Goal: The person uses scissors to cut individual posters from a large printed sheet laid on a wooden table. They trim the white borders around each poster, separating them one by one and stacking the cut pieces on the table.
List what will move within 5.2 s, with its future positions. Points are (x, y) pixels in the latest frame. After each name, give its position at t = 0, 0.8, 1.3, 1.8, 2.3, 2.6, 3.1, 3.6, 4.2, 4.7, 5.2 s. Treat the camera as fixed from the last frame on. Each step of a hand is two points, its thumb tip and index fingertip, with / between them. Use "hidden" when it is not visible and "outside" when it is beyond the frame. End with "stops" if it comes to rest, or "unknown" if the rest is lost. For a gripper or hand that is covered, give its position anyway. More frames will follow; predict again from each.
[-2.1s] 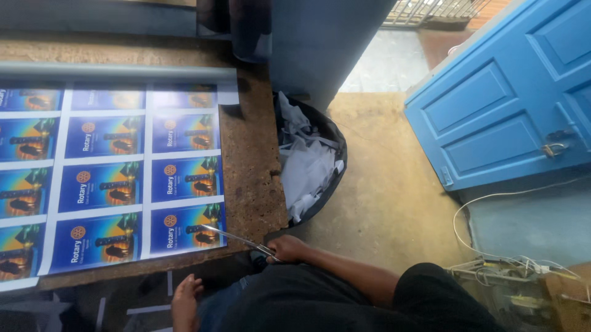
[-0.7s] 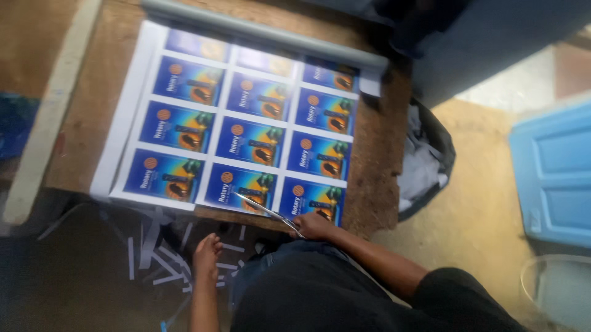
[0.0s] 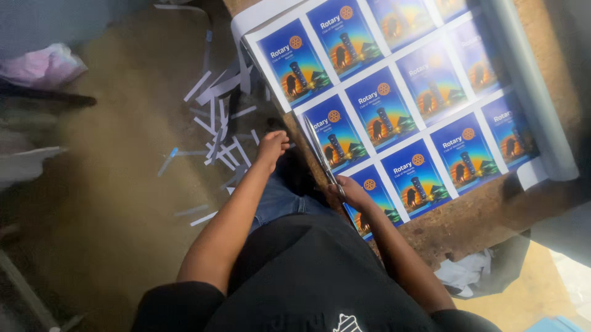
metal scissors: (325, 164) (311, 147) (310, 145) (309, 145) (311, 147) (307, 138) (304, 135) (301, 129) (294, 116) (288, 104) (287, 103)
long white paper border strip: (266, 77) (270, 79) (271, 84) (272, 87) (273, 88) (273, 86) stops
left hand: (285, 134)/(285, 133) (290, 110)/(287, 111) (288, 112)/(287, 114) (288, 113)/(286, 115) (289, 113)/(288, 116) (288, 111)/(288, 114) (289, 112)/(289, 115) (291, 114)/(290, 117) (291, 117)/(290, 120) (288, 116)/(286, 120) (286, 114)/(284, 119)
right hand: (325, 187)/(331, 190) (311, 162)/(315, 165) (307, 159)/(313, 161) (305, 160)/(312, 162) (307, 165)/(315, 167) (305, 157)/(312, 159) (301, 154)/(311, 157) (298, 147)/(306, 150) (290, 135)/(300, 139) (282, 122)/(294, 127) (277, 119)/(292, 126)

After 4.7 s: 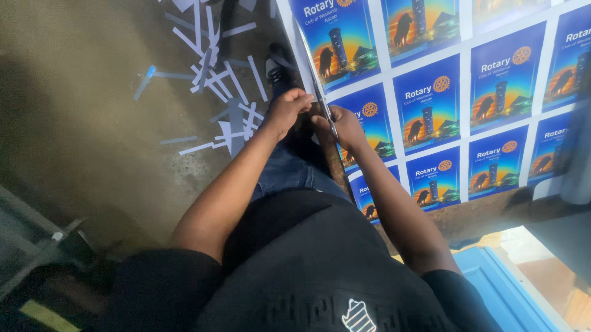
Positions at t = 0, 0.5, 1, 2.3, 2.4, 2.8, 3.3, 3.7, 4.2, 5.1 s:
metal scissors: (320, 90) (320, 90) (316, 80) (311, 62) (310, 61) (309, 60) (315, 71) (373, 153) (378, 167) (346, 215)
long white paper border strip: (295, 48) (294, 49) (296, 51) (296, 49) (295, 48) (295, 46) (288, 41) (299, 95) (309, 142) (309, 142)
left hand: (314, 95)/(311, 99) (313, 95)/(309, 100) (311, 95)/(308, 100) (316, 92)/(319, 96) (315, 90)/(320, 97) (312, 86)/(318, 96) (310, 100)/(311, 101) (270, 108)/(256, 102) (292, 163)/(289, 155) (285, 215)/(285, 208)
right hand: (311, 118)/(323, 122) (305, 116)/(321, 121) (302, 105)/(317, 110) (302, 87)/(315, 90) (302, 87)/(316, 90) (301, 86)/(315, 90) (310, 97)/(323, 102) (360, 178)/(371, 183) (366, 192)/(377, 195) (335, 233)/(344, 237)

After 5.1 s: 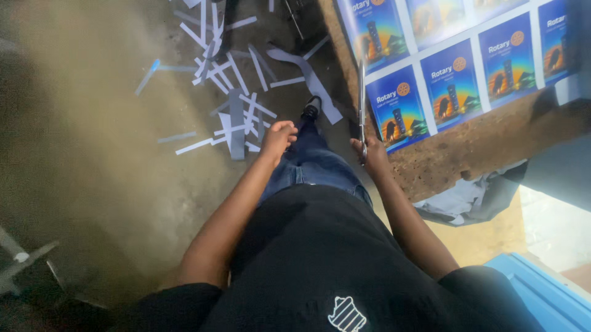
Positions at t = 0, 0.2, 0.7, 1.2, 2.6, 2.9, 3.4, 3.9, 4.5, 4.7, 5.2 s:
metal scissors: (362, 113) (365, 137) (400, 170) (451, 172) (437, 190) (435, 192) (420, 183) (421, 179) (412, 180) (412, 180) (417, 172)
large printed poster sheet: (466, 37) (466, 37) (466, 37) (466, 37) (445, 98) (441, 107) (444, 111) stops
single blue Rotary poster: (397, 109) (397, 109) (397, 109) (389, 110) (381, 127) (382, 130) (387, 133) stops
left hand: (294, 127)/(293, 125) (293, 144)/(294, 141) (334, 150)/(334, 147) (370, 128)/(362, 125) (362, 151)/(360, 153) (372, 162)/(365, 163) stops
right hand: (351, 138)/(361, 146) (350, 159)/(357, 168) (384, 189)/(389, 198) (437, 191)/(443, 199) (443, 212)/(447, 216) (440, 215)/(443, 217) (421, 204)/(424, 205) (419, 202)/(425, 204) (412, 200)/(418, 204) (412, 201)/(418, 205) (416, 191)/(421, 193)

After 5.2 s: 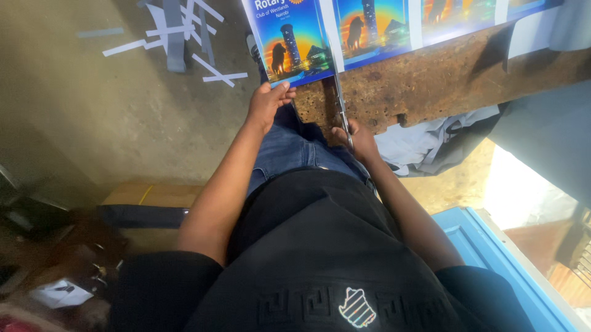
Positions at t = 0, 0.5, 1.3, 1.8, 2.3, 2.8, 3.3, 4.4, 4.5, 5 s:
metal scissors: (341, 103) (340, 103) (337, 86) (335, 79) (333, 66) (332, 55) (330, 46) (328, 38) stops
large printed poster sheet: (411, 23) (411, 22) (411, 20) (410, 19) (411, 18) (411, 15) (412, 11) (415, 7) outside outside
single blue Rotary poster: (293, 40) (292, 38) (292, 38) (291, 39) (290, 40) (290, 38) (290, 36) (287, 36) (286, 35) (255, 4)
left hand: (287, 84)/(284, 86) (287, 84)/(284, 87) (287, 84)/(284, 86) (287, 83)/(283, 87) (288, 84)/(284, 88) (288, 83)/(286, 86) (287, 82)/(285, 87) (287, 84)/(284, 85) (286, 85)/(284, 84) (255, 38)/(246, 19)
right hand: (334, 129)/(342, 131) (331, 130)/(341, 135) (324, 108)/(338, 115) (320, 99)/(336, 107) (312, 79)/(329, 89) (313, 74)/(332, 84) (308, 62)/(331, 75) (306, 56)/(328, 69) (309, 55)/(330, 67) (319, 51)/(335, 68)

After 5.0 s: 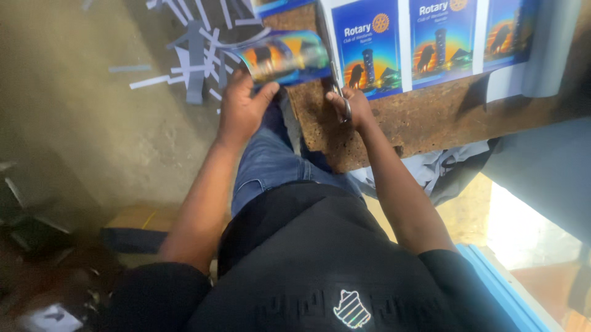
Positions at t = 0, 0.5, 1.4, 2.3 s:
metal scissors: (336, 81) (337, 75) (339, 78) (331, 69)
large printed poster sheet: (441, 41) (441, 41) outside (400, 14)
single blue Rotary poster: (282, 57) outside hidden hidden
left hand: (279, 82)/(273, 67) outside (260, 3)/(251, 22) (262, 15)/(258, 17)
right hand: (327, 93)/(340, 106) (329, 97)/(342, 108) (332, 101)/(339, 108) (319, 88)/(330, 94)

